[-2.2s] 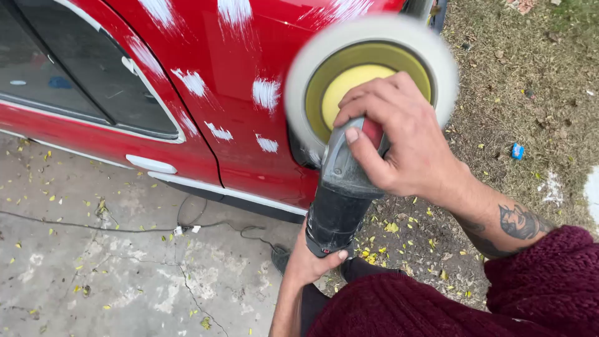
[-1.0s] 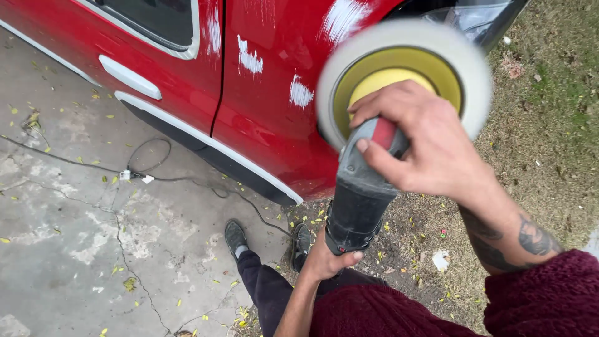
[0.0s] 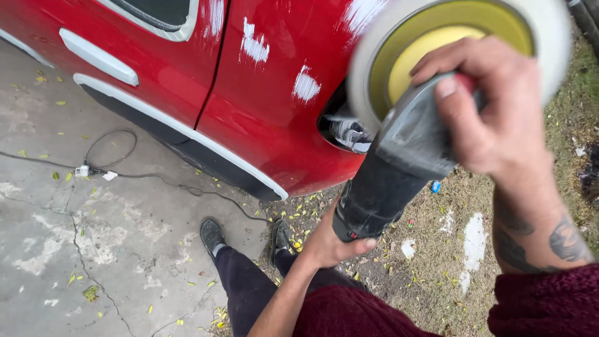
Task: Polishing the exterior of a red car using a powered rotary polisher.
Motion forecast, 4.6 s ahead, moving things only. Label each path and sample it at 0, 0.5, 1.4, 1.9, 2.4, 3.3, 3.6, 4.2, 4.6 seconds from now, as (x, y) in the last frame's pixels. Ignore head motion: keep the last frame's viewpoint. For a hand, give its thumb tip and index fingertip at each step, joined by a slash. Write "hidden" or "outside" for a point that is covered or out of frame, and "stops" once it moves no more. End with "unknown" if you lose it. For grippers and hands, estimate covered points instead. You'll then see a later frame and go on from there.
rotary polisher with yellow and white pad: (421, 126) (357, 175) (373, 189) (440, 140) (357, 176) (338, 166) (301, 182) (246, 136) (279, 111)
left hand: (373, 245)/(364, 190) (352, 268)/(353, 242) (351, 281)/(356, 237) (375, 254)/(370, 198) (344, 269)/(343, 237) (338, 264)/(337, 247) (310, 271)/(305, 257) (220, 227)/(191, 195) (226, 194)/(195, 151)
right hand: (442, 84)/(428, 75) (344, 160)/(341, 153) (367, 174)/(361, 165) (472, 116)/(454, 111) (355, 168)/(345, 158) (332, 153)/(324, 144) (288, 176)/(285, 164) (278, 136)/(288, 116) (330, 111)/(339, 98)

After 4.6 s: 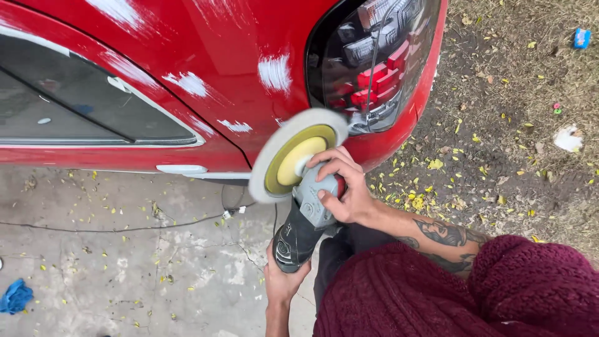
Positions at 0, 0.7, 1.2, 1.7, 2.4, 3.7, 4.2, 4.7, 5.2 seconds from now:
rotary polisher with yellow and white pad: (305, 190) (267, 141) (262, 151) (263, 112) (279, 127) (265, 118) (326, 182) (322, 206) (269, 193)
left hand: (308, 257)/(277, 234) (261, 225)/(229, 201) (236, 233)/(207, 201) (221, 202)/(187, 160) (243, 219)/(214, 180) (231, 212)/(195, 180) (308, 254)/(277, 229) (325, 273)/(290, 257) (274, 275)/(228, 260)
right hand: (322, 192)/(323, 178) (301, 139)/(300, 114) (289, 148)/(292, 131) (318, 111)/(321, 91) (330, 131)/(332, 112) (330, 122)/(335, 96) (360, 176)/(362, 162) (354, 199)/(354, 189) (338, 199)/(342, 182)

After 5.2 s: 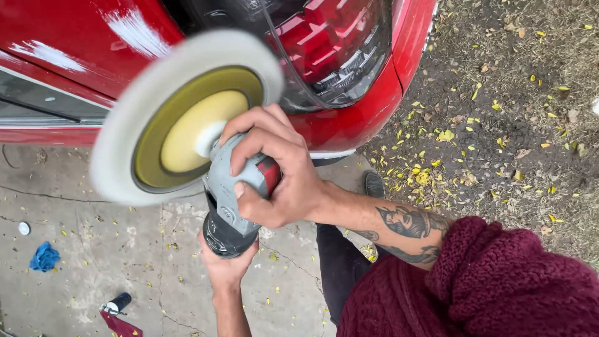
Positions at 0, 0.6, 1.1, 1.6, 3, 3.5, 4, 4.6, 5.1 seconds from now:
rotary polisher with yellow and white pad: (222, 164) (298, 165) (236, 121) (309, 152) (309, 157) (359, 166) (286, 163) (249, 135) (316, 147)
left hand: (257, 236)/(214, 219) (299, 235)/(273, 213) (246, 200)/(209, 175) (297, 222)/(274, 198) (285, 229)/(261, 199) (332, 235)/(308, 205) (279, 235)/(245, 212) (246, 216)/(206, 192) (280, 215)/(254, 183)
right hand: (244, 188)/(247, 168) (311, 164)/(313, 154) (250, 130)/(257, 110) (327, 145)/(329, 136) (336, 159)/(342, 146) (385, 162)/(389, 151) (318, 163)/(323, 147) (297, 151)/(303, 130) (351, 147)/(354, 135)

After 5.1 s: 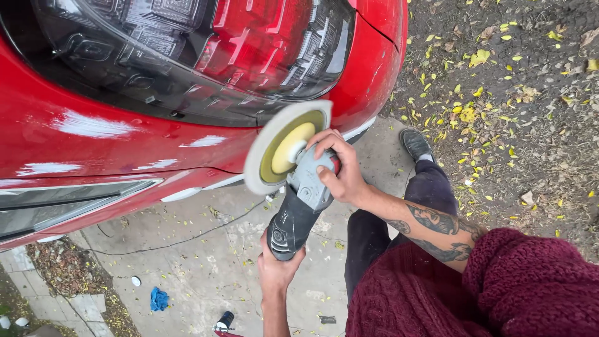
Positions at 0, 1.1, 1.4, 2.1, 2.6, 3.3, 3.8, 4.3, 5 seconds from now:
rotary polisher with yellow and white pad: (301, 175) (188, 171) (254, 175) (321, 188) (254, 174) (198, 181) (228, 185) (106, 181) (215, 163)
left hand: (303, 246)/(269, 225) (255, 248)/(219, 232) (300, 247)/(269, 237) (337, 268)/(302, 241) (278, 241)/(248, 217) (242, 242)/(210, 216) (251, 243)/(222, 221) (177, 231)/(140, 213) (204, 218)/(180, 191)
right hand: (321, 172)/(320, 158) (174, 176)/(176, 163) (253, 176)/(248, 163) (326, 169)/(325, 166) (252, 154)/(249, 148) (164, 210)/(167, 191) (218, 190)/(217, 181) (47, 235)/(52, 219) (219, 176)/(226, 167)

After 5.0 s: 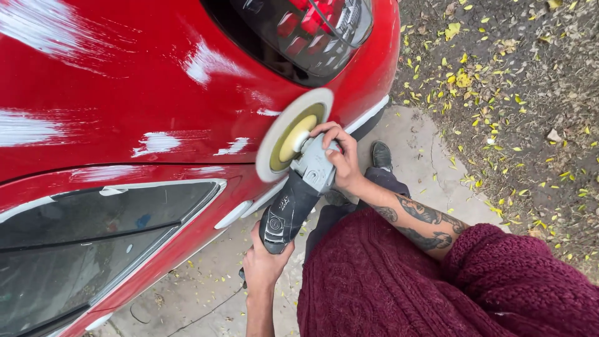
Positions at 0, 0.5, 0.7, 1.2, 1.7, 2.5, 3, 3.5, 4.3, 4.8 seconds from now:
rotary polisher with yellow and white pad: (302, 164) (260, 152) (249, 151) (296, 159) (286, 151) (131, 192) (176, 132) (242, 67) (107, 189) (137, 152)
left hand: (291, 241)/(259, 220) (279, 241)/(239, 219) (279, 240)/(241, 217) (284, 242)/(250, 217) (286, 243)/(251, 218) (244, 256)/(202, 240) (268, 224)/(229, 209) (297, 190)/(260, 171) (239, 245)/(203, 237) (252, 230)/(213, 215)
right hand: (329, 154)/(327, 149) (274, 154)/(277, 142) (254, 160)/(257, 145) (326, 153)/(320, 138) (312, 143)/(311, 129) (80, 203)/(78, 186) (140, 125)/(136, 107) (227, 9)/outside (46, 243)/(23, 205) (80, 178)/(67, 148)

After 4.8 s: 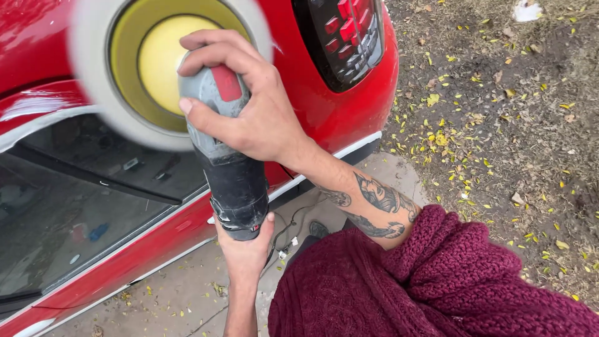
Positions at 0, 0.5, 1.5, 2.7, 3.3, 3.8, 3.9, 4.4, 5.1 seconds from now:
rotary polisher with yellow and white pad: (211, 112) (128, 149) (189, 143) (326, 122) (333, 134) (346, 86) (332, 84) (332, 142) (309, 125)
left hand: (270, 215)/(234, 197) (234, 236)/(192, 223) (272, 234)/(233, 217) (330, 236)/(283, 196) (328, 240)/(293, 205) (340, 210)/(303, 170) (337, 206)/(298, 168) (322, 244)/(293, 209) (310, 235)/(277, 204)
right hand: (194, 108)/(196, 81) (85, 155)/(79, 125) (165, 156)/(160, 126) (349, 81)/(352, 63) (355, 102)/(356, 86) (375, 24)/outside (346, 18)/outside (342, 114)/(346, 101) (314, 105)/(317, 86)

